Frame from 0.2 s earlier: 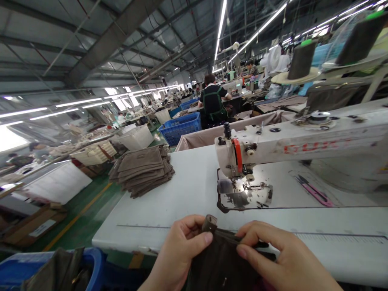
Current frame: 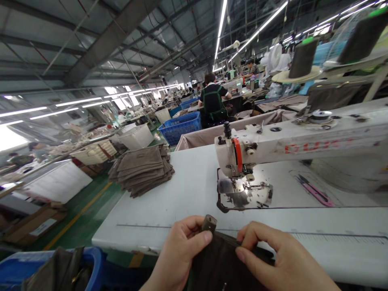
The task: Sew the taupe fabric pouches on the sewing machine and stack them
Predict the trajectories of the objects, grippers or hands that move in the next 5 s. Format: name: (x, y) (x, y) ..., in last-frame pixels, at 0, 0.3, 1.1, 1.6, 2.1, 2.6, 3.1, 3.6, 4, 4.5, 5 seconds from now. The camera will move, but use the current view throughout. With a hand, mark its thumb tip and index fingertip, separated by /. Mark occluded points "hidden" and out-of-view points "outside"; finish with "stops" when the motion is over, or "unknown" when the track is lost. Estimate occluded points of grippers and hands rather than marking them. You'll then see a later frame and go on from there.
taupe fabric pouch: (221, 263) (198, 257) (208, 204) (209, 202) (209, 202) (209, 202) (210, 201) (210, 199) (213, 202) (213, 200) (211, 198)
left hand: (214, 235)/(214, 229) (214, 223)/(216, 224) (230, 198)/(238, 193) (233, 195)/(240, 190) (233, 194)/(239, 190) (235, 194)/(241, 191) (233, 194)/(240, 189) (232, 212)/(240, 197) (226, 192)/(234, 187) (218, 199)/(227, 185) (235, 208)/(243, 202)
right hand: (243, 250)/(247, 257) (235, 255)/(212, 255) (244, 203)/(235, 202) (245, 201)/(236, 200) (244, 200)/(236, 201) (245, 202)/(238, 203) (245, 201)/(237, 203) (268, 203)/(250, 196) (248, 190)/(245, 185) (244, 207)/(238, 208) (245, 212)/(244, 219)

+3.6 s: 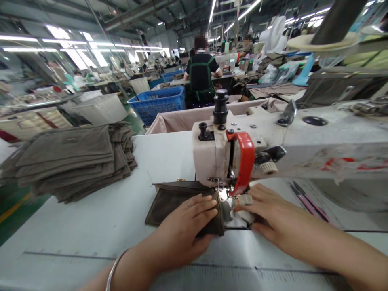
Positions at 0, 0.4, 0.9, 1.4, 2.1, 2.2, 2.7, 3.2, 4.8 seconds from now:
taupe fabric pouch: (182, 207) (187, 211) (188, 207) (186, 206) (186, 206) (185, 205) (186, 196) (188, 197) (180, 174)
left hand: (208, 235)/(221, 212) (204, 206)/(214, 199) (192, 211)/(206, 193) (213, 231)/(225, 221) (219, 237)/(229, 234) (218, 236)/(228, 234) (213, 223)/(222, 221) (216, 226)/(223, 225) (211, 193)/(214, 192)
right hand: (256, 222)/(235, 212) (232, 199)/(228, 192) (226, 227)/(217, 226) (227, 237)/(223, 244) (235, 242)/(228, 244) (235, 241)/(227, 245) (238, 229)/(226, 231) (237, 231)/(225, 232) (230, 221)/(219, 210)

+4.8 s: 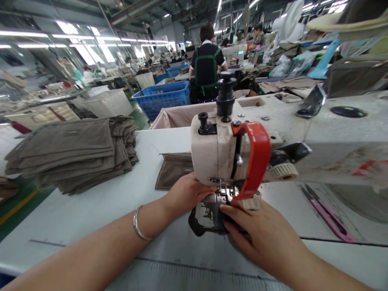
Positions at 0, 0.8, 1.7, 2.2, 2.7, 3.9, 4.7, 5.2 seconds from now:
taupe fabric pouch: (181, 171) (184, 252) (197, 237) (200, 241) (201, 244) (196, 212) (195, 184) (189, 167)
left hand: (213, 191)/(217, 190) (206, 204)/(210, 209) (184, 211)/(184, 200) outside/(212, 262) outside (216, 272)/(233, 274) (211, 217)/(224, 217) (212, 194)/(219, 196)
right hand: (232, 222)/(221, 210) (233, 227)/(215, 211) (235, 225)/(219, 216) outside outside (245, 283)/(227, 271) (233, 230)/(220, 218) (233, 219)/(221, 205)

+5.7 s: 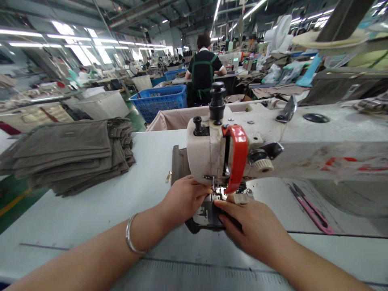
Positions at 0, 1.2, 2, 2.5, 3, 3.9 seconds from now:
taupe fabric pouch: (183, 168) (183, 226) (179, 205) (178, 189) (180, 181) (177, 178)
left hand: (207, 195)/(213, 196) (207, 260)/(221, 240) (208, 238)/(220, 229) (213, 217)/(217, 205) (208, 207)/(212, 202) (214, 199)/(216, 202)
right hand: (226, 217)/(216, 206) (235, 223)/(222, 222) (234, 222)/(217, 214) (233, 218)/(219, 207) (234, 205)/(237, 210) (227, 205)/(217, 201)

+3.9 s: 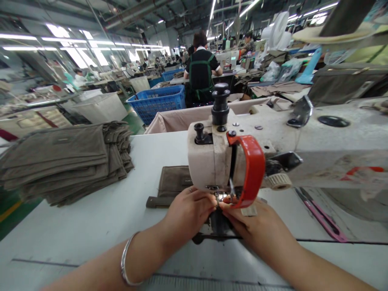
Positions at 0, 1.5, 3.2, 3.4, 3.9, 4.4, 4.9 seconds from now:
taupe fabric pouch: (62, 150) (62, 150) (91, 172) (182, 242) (176, 264) outside outside
left hand: (217, 205)/(219, 208) (209, 198)/(215, 190) (85, 190)/(91, 199) (168, 241)/(169, 216) (185, 248)/(186, 244) outside unknown
right hand: (231, 211)/(220, 207) (226, 204)/(221, 203) (226, 259)/(219, 254) (221, 266)/(215, 257) (219, 266)/(217, 268) outside outside

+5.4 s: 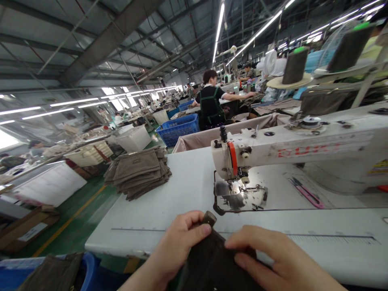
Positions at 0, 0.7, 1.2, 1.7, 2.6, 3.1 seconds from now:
taupe fabric pouch: (215, 263) (206, 202) (206, 203) (206, 202) (208, 200) (206, 199)
left hand: (213, 226)/(212, 232) (227, 190)/(230, 188) (227, 200)/(234, 192) (228, 199)/(235, 192) (228, 209)/(237, 201) (236, 209)/(242, 201)
right hand: (241, 255)/(229, 256) (241, 207)/(236, 208) (241, 210)/(235, 210) (241, 208)/(236, 210) (251, 205)/(241, 205) (247, 219)/(239, 220)

